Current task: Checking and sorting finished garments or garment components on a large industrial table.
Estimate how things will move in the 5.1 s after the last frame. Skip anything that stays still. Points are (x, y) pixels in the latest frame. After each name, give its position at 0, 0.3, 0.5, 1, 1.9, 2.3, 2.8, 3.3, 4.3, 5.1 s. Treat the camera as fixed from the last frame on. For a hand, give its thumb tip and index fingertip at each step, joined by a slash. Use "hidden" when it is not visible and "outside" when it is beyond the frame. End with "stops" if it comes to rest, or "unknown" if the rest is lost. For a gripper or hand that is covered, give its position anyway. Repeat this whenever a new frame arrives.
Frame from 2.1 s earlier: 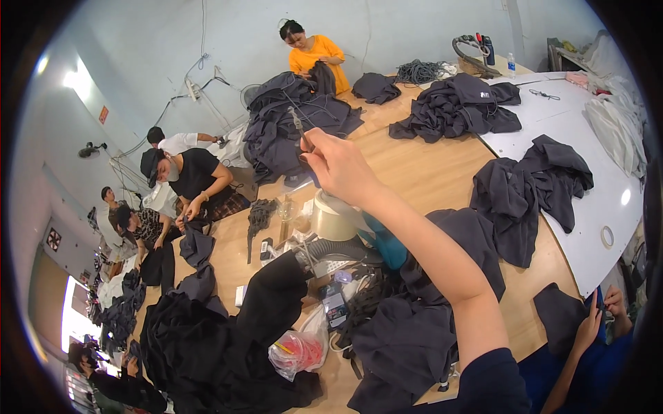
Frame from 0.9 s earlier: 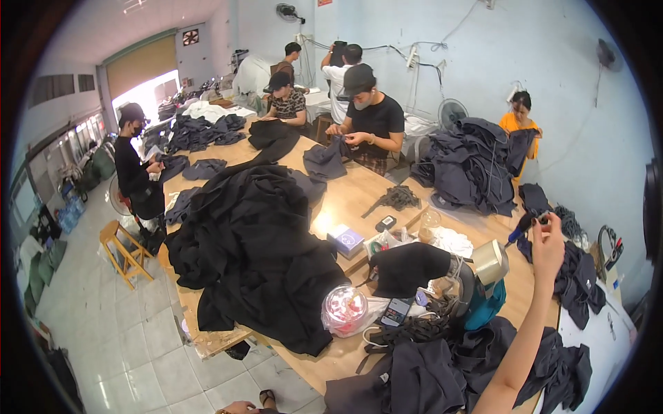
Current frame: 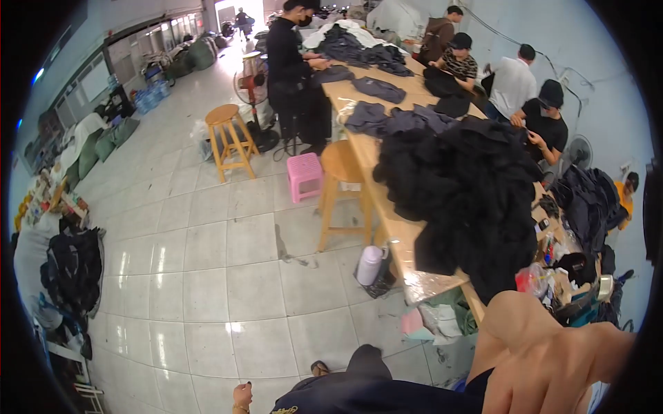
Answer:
round wooden stool: (345, 181) (345, 181) (345, 181) (345, 181) (343, 198) (332, 198) (327, 159) (332, 156) hidden hidden
left hand: (247, 385)/(245, 388) (244, 377)/(249, 384) (241, 359)/(246, 366) (210, 258)/(211, 267) (258, 168)/(256, 171) (303, 130)/(302, 131) (350, 141)/(352, 132) (344, 140)/(348, 132) (357, 144)/(358, 136) (357, 145)/(357, 137)

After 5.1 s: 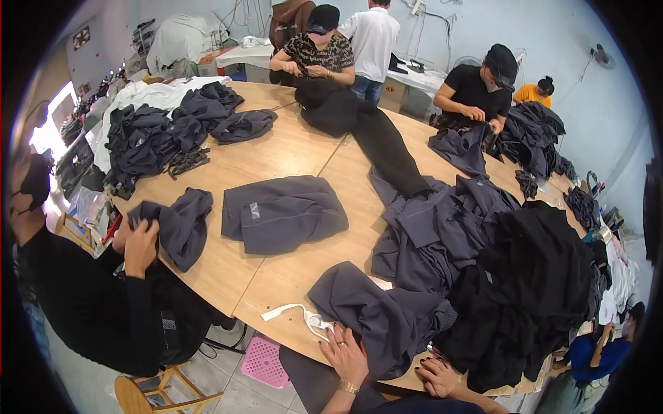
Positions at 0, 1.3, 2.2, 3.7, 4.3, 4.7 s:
gray shorts: (379, 315) (379, 315) (384, 313) (416, 316) (411, 319) (409, 320)
red-handled thread snips: (435, 353) (435, 353) (435, 370) (448, 326) (447, 342) (431, 347)
left hand: (361, 342)/(347, 330) (341, 345)/(337, 328) (406, 349)/(408, 336) (402, 330)/(407, 315) (398, 342)/(405, 327) (397, 347)/(405, 334)
right hand: (424, 385)/(417, 371) (419, 384)/(417, 371) (434, 369)/(438, 364) (420, 328)/(422, 315) (437, 339)/(429, 343) (415, 351)/(421, 353)

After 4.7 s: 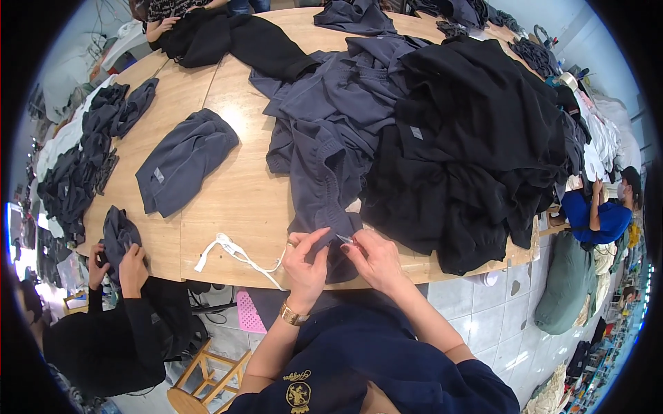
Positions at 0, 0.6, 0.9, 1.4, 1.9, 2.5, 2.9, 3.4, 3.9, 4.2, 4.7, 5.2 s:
gray shorts: (326, 212) (326, 213) (323, 211) (324, 196) (336, 203) (330, 203) (329, 203) (326, 202) (327, 202) (326, 202) (322, 206) (320, 205)
red-handled thread snips: (348, 240) (350, 238) (375, 205) (339, 146) (367, 243) (375, 243) (373, 237) (367, 236) (358, 230) (356, 228) (390, 171) (385, 182)
left hand: (324, 247)/(324, 230) (324, 249)/(326, 232) (308, 264)/(299, 243) (319, 217)/(313, 212) (330, 203)/(331, 200) (328, 224)/(331, 215) (328, 223)/(332, 216) (321, 219)/(322, 213) (320, 221)/(324, 213) (319, 220)/(324, 214) (306, 243)/(307, 237) (346, 237)/(332, 212)
right hand: (344, 247)/(357, 246) (347, 244)/(359, 245) (355, 212)/(371, 216) (332, 160)/(343, 148) (356, 250)/(372, 245) (355, 234)/(369, 235) (352, 231)/(367, 230) (357, 242)/(369, 234) (352, 239)/(370, 234) (351, 236)/(367, 233) (369, 175)/(378, 182) (355, 199)/(372, 196)

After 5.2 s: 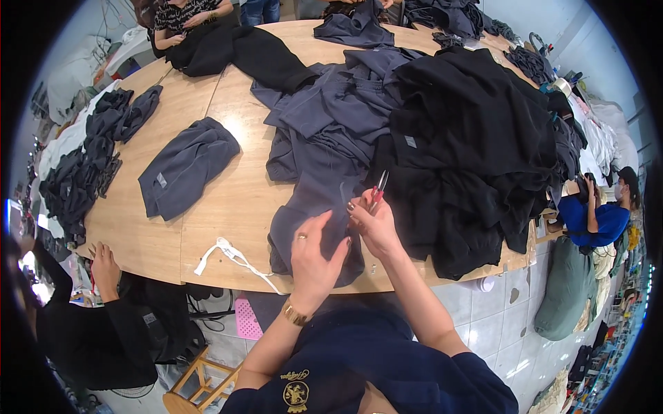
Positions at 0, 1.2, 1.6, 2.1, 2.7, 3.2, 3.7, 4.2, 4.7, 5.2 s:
gray shorts: (317, 212) (318, 216) (320, 217) (323, 226) (308, 242) (310, 250) (321, 255) (323, 253) (373, 238) (377, 216)
red-handled thread snips: (379, 189) (347, 237) (381, 202) (366, 216) (338, 233) (363, 234) (373, 207) (376, 202) (483, 169) (573, 167)
left hand: (341, 242)/(327, 218) (327, 243)/(326, 233) (327, 252)/(323, 247) (280, 239)/(300, 225) (318, 264)/(321, 256) (277, 252)/(277, 237) (283, 248)/(286, 236) (278, 238)/(286, 232) (313, 243)/(309, 229) (280, 212)/(274, 197)
right hand: (350, 205)/(366, 202) (345, 246)/(363, 245) (371, 207)/(371, 217) (341, 216)/(356, 212) (321, 244)/(339, 235) (345, 240)/(358, 238) (350, 231)/(362, 221) (355, 227)/(367, 217) (435, 184)/(460, 176) (520, 173)/(545, 165)

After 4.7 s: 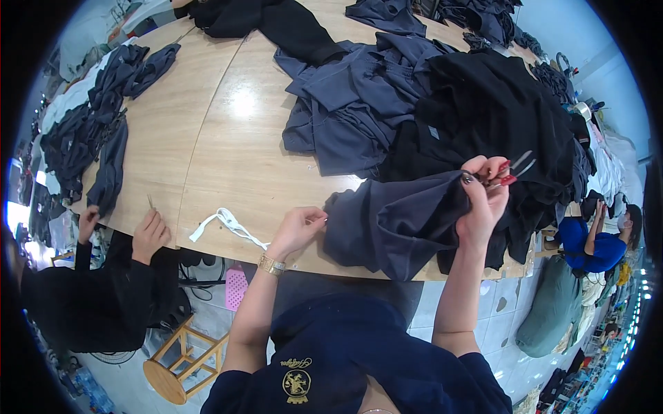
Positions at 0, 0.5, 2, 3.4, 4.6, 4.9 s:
gray shorts: (394, 221) (406, 198) (354, 216) (380, 225) (377, 225) (377, 229)
red-handled thread snips: (512, 172) (596, 188) (388, 188) (407, 214) (419, 190) (403, 206)
left hand: (321, 220)/(319, 205) (297, 181)/(294, 165) (294, 181)/(279, 170) (364, 184)/(360, 182) (369, 183)/(364, 171) (371, 183)/(369, 165)
right hand: (464, 178)/(488, 174) (549, 183)/(571, 180) (369, 192)/(381, 185) (370, 210)/(393, 216) (410, 197)/(414, 202) (399, 216)/(411, 218)

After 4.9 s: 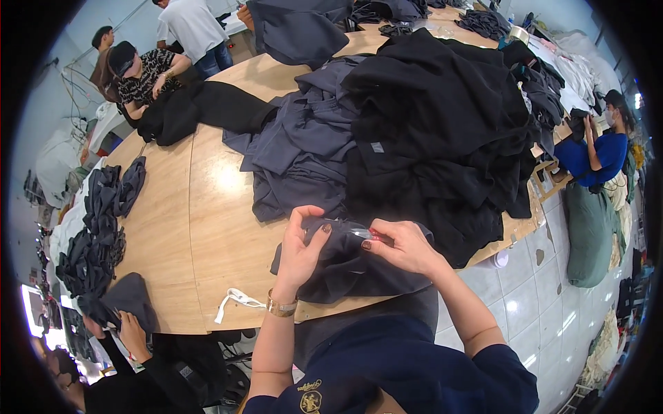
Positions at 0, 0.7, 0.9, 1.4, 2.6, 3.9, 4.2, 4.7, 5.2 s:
red-handled thread snips: (367, 234) (361, 236) (365, 231) (361, 235) (369, 227) (363, 217) (350, 271) (369, 219) (346, 229)
right hand: (365, 245)/(381, 240) (359, 248)/(375, 238) (362, 245)/(376, 237) (360, 250)/(374, 239) (368, 233)/(382, 232) (360, 224)/(367, 217) (349, 261)/(353, 255) (349, 230)/(357, 219) (353, 227)/(353, 220)

